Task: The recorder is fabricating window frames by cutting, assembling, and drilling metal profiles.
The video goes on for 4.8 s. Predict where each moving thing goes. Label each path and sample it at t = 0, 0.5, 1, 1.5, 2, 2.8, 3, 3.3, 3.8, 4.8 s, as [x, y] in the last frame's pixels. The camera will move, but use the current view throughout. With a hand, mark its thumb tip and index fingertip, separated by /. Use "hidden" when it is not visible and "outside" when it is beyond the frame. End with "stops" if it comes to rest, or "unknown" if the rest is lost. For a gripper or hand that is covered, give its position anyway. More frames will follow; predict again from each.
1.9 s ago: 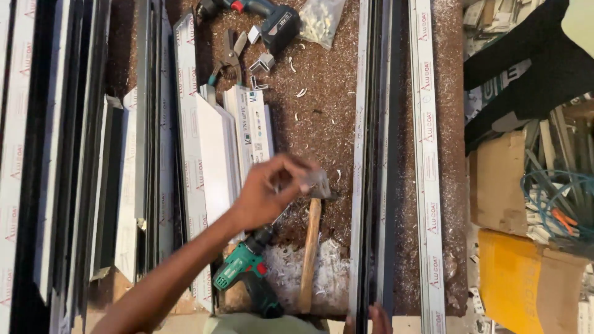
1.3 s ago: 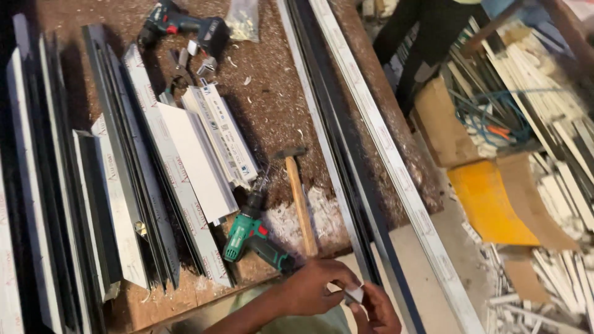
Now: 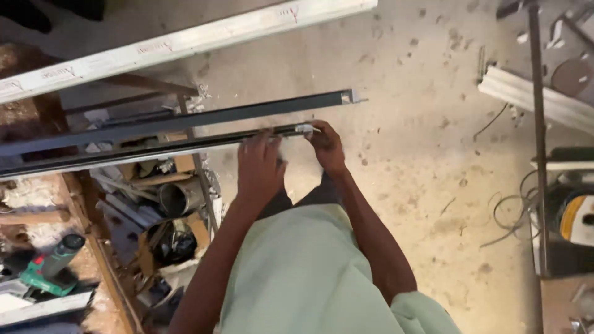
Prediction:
small metal corner connector: [305, 129] [300, 139] [300, 153] [312, 181] [329, 216] [324, 235] [323, 236] [313, 247] [301, 248] hidden
long dark metal frame profile with protective film: [139, 156] [124, 170] [109, 203] [106, 238] [89, 273] [57, 290] [12, 302] [183, 276] [196, 260] [104, 271]
left hand: [286, 164]/[278, 136] [273, 143]/[276, 120] [283, 171]/[288, 152] [295, 202]/[307, 169] [311, 239]/[322, 203] [300, 271]/[304, 224] [292, 281]/[297, 225] [271, 292]/[268, 234] [279, 280]/[269, 224] [288, 270]/[318, 226]
right hand: [309, 135]/[310, 124] [303, 146]/[304, 133] [304, 160]/[304, 144] [315, 196]/[316, 178] [334, 222]/[330, 206] [321, 244]/[330, 220] [316, 252]/[326, 221] [299, 262]/[315, 230] [283, 270]/[315, 224] [306, 267]/[338, 203]

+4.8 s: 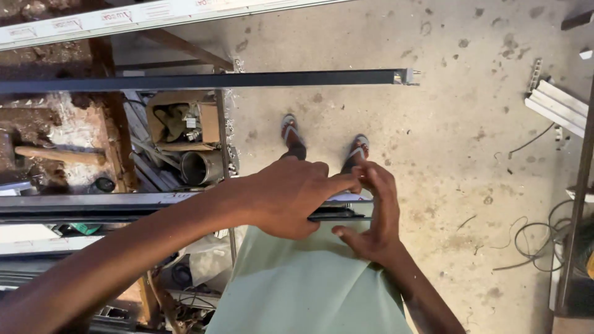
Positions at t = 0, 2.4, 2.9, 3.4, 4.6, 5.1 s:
long dark metal frame profile with protective film: [130, 208] [127, 209] [94, 249] [128, 253] [144, 254] [144, 262]
wooden-handled hammer: [51, 155] [152, 155] [165, 152] [398, 89] [454, 273] [440, 277]
left hand: [315, 226]/[351, 189] [209, 229]/[232, 210] [182, 278]/[222, 230] [167, 280]/[198, 230] [46, 306]/[84, 256] [35, 314]/[79, 266]
right hand: [333, 228]/[378, 166] [398, 166]/[380, 162] [172, 148]/[167, 137] [377, 89]/[399, 67] [361, 234]/[374, 240] [342, 252]/[356, 245]

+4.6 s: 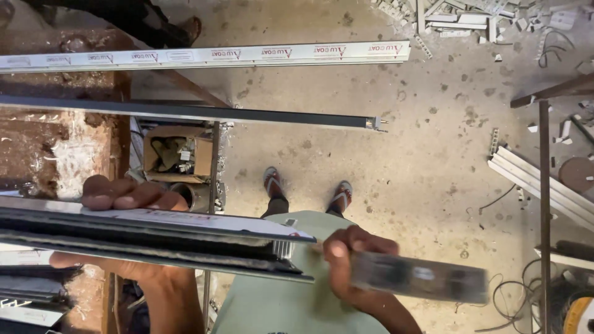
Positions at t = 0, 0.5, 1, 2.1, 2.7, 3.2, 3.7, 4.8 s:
small metal corner connector: [282, 248] [278, 256] [266, 259] [256, 268] hidden hidden hidden hidden
long dark metal frame profile with protective film: [148, 238] [144, 244] [129, 247] [112, 281] [119, 253] [149, 181] [165, 161] [107, 151]
wooden-handled hammer: [408, 274] [399, 281] [359, 273] [334, 285] [358, 267] [457, 225] [485, 232] [251, 121]
left hand: [58, 268]/[101, 229] [45, 275]/[93, 238] [38, 278]/[88, 231] [38, 306]/[91, 263] [60, 280]/[108, 235] [215, 178]/[225, 175] [251, 160]/[253, 161] [196, 169]/[191, 170]
right hand: [335, 241]/[345, 247] [318, 258]/[330, 253] [301, 263]/[315, 256] [285, 245]/[309, 254] [300, 244]/[322, 255] [424, 212]/[441, 220] [456, 217]/[471, 226] [236, 134]/[243, 140]

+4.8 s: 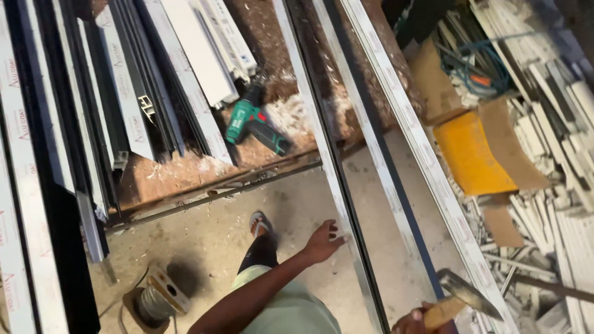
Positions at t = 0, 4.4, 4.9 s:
right hand: [418, 288]/[415, 296] outside outside

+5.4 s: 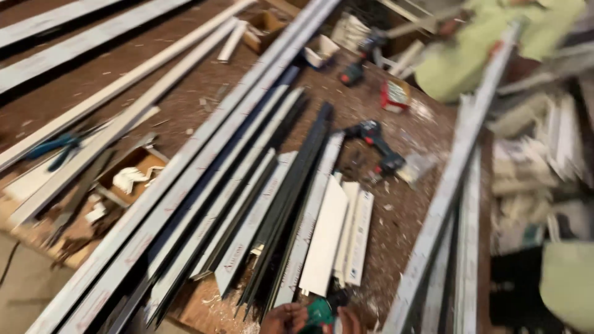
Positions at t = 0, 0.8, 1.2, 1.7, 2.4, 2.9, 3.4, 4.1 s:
long dark metal frame profile with protective film: [445, 190] [445, 190] [445, 190] [445, 190] [445, 190] [445, 190] [445, 190] outside
green cordless drill: hidden [326, 324] outside outside outside outside outside outside
small screw: hidden hidden hidden [353, 324] outside outside outside outside
left hand: [279, 309]/[288, 307] [300, 325]/[313, 327] [296, 304]/[308, 305] [342, 305]/[350, 307] outside outside outside outside

